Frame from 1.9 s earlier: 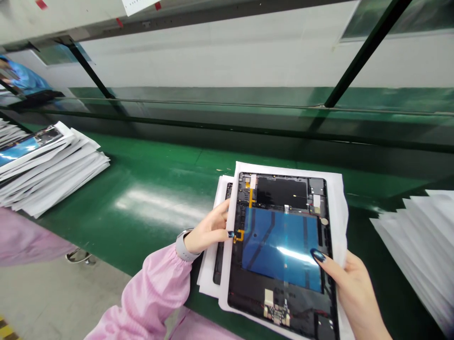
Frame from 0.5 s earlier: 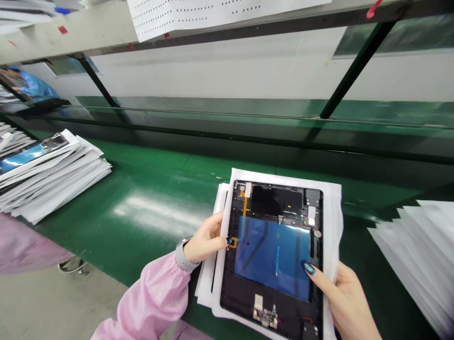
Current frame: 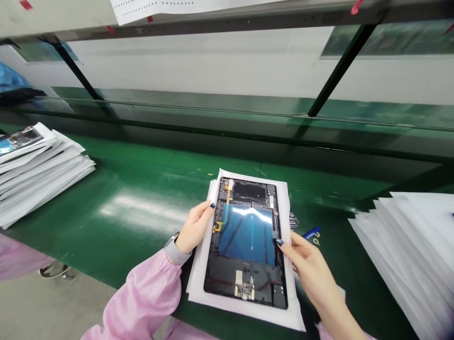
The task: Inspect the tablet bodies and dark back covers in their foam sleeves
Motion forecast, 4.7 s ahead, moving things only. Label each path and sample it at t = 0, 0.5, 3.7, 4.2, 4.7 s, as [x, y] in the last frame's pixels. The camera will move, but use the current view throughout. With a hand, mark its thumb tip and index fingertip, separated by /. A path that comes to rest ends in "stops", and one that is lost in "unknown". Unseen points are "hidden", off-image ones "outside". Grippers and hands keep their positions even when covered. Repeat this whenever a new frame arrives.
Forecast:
tablet body on white foam sleeve: [247, 236] [242, 238] [204, 266] stops
white foam sleeve: hidden hidden hidden [214, 224] [215, 214]
left hand: [216, 207]/[222, 206] [212, 212]/[213, 195] [209, 235]/[239, 246] [198, 207]/[215, 190] [210, 215]/[224, 207]
right hand: [280, 240]/[273, 231] [285, 234]/[288, 219] unknown

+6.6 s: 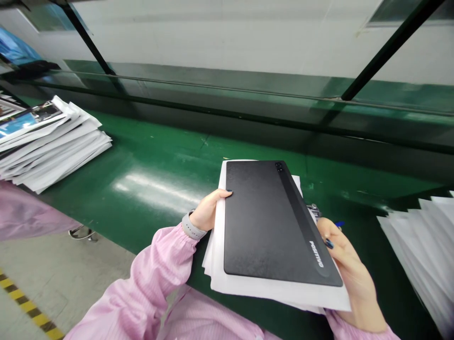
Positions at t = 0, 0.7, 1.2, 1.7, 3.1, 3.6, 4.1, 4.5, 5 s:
dark tablet back cover: [268, 217] [294, 231] [321, 244] [353, 258] [373, 288] [295, 270] [260, 251] [252, 253] [250, 255]
white foam sleeve: [262, 250] [259, 239] [294, 232] [314, 242] [367, 271] [295, 258] [312, 226] [293, 232] [260, 245]
left hand: [232, 193]/[243, 197] [261, 202]/[265, 212] [330, 239]/[329, 232] unknown
right hand: [322, 239]/[325, 241] [323, 231]/[314, 240] [316, 238]/[304, 226] [324, 246]/[311, 228] unknown

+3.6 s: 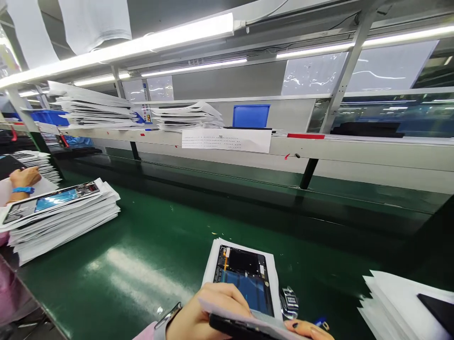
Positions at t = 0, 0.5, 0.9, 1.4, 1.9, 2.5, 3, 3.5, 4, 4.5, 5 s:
dark tablet back cover: [248, 331] [234, 337] outside outside outside outside [233, 335] [233, 330] [233, 330] outside outside
white foam sleeve: [248, 318] [276, 303] [266, 316] [236, 333] [236, 334] [243, 337] [243, 333] [242, 330] [240, 328] [238, 334] [240, 333]
left hand: [245, 332]/[258, 328] [214, 296]/[221, 285] [208, 306]/[228, 295] [212, 304]/[229, 294] [213, 307]/[226, 301] [211, 307]/[224, 290] [209, 303]/[222, 285] [208, 301]/[220, 282] [211, 300]/[224, 284] [207, 309]/[225, 296] [211, 309]/[226, 295]

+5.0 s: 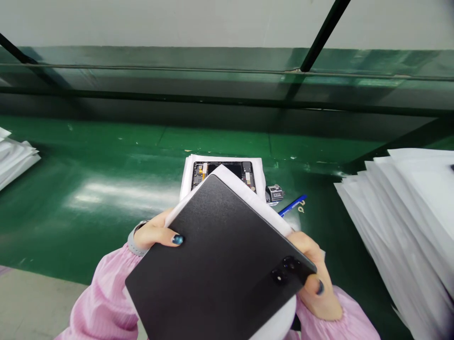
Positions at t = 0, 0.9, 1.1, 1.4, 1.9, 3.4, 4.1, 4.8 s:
dark tablet back cover: [216, 269] [213, 269] [212, 268] [213, 270] [214, 272] [207, 262] [209, 264] [213, 274]
right hand: [318, 287]/[285, 264] [324, 261]/[280, 257] [296, 241]/[276, 251] [286, 253]/[279, 267] [286, 268]/[283, 272] [307, 230]/[306, 226] [278, 242]/[272, 240] [297, 266]/[295, 275]

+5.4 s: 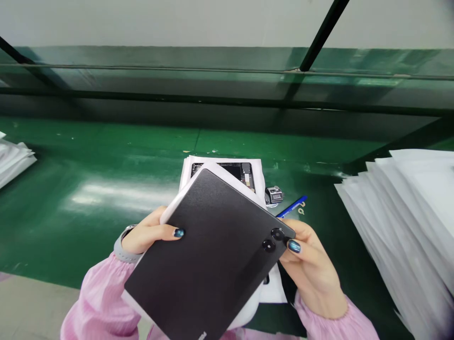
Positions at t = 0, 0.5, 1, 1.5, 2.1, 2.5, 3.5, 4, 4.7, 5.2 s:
dark tablet back cover: [207, 259] [218, 264] [217, 262] [212, 258] [212, 254] [209, 255] [215, 219] [228, 202] [200, 209] [218, 220]
white foam sleeve: [204, 252] [212, 256] [212, 255] [209, 252] [209, 245] [207, 246] [194, 240] [193, 260] [187, 231] [202, 237]
left hand: [180, 231]/[186, 221] [179, 238]/[188, 219] [178, 238]/[192, 217] [184, 233]/[195, 223] [185, 234]/[199, 219] [188, 235]/[203, 220] [180, 196]/[195, 195] [178, 199]/[200, 196] [176, 214]/[191, 201] [177, 230]/[192, 212]
right hand: [290, 243]/[285, 251] [304, 267]/[299, 266] [302, 262]/[296, 264] [288, 233]/[280, 237] [289, 235]/[281, 238] [278, 227]/[275, 234] unknown

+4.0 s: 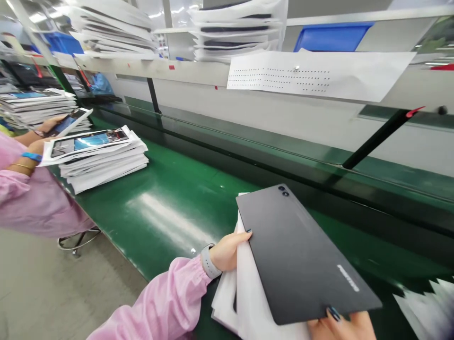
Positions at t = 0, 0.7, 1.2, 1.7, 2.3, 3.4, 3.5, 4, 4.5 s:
dark tablet back cover: [294, 253] [271, 248] [282, 265] [282, 271] [286, 274] [286, 273] [285, 273] [285, 279] [289, 292]
white foam sleeve: [254, 293] [256, 262] [265, 274] [277, 275] [276, 276] [280, 281] [279, 280] [280, 283] [291, 289]
left hand: [253, 233]/[264, 238] [255, 244]/[259, 239] [255, 256]/[259, 249] [253, 257]/[261, 256] [257, 250]/[261, 261] [252, 251]/[254, 250] [252, 250]/[254, 250] [255, 254]/[255, 258] [255, 270]/[256, 266]

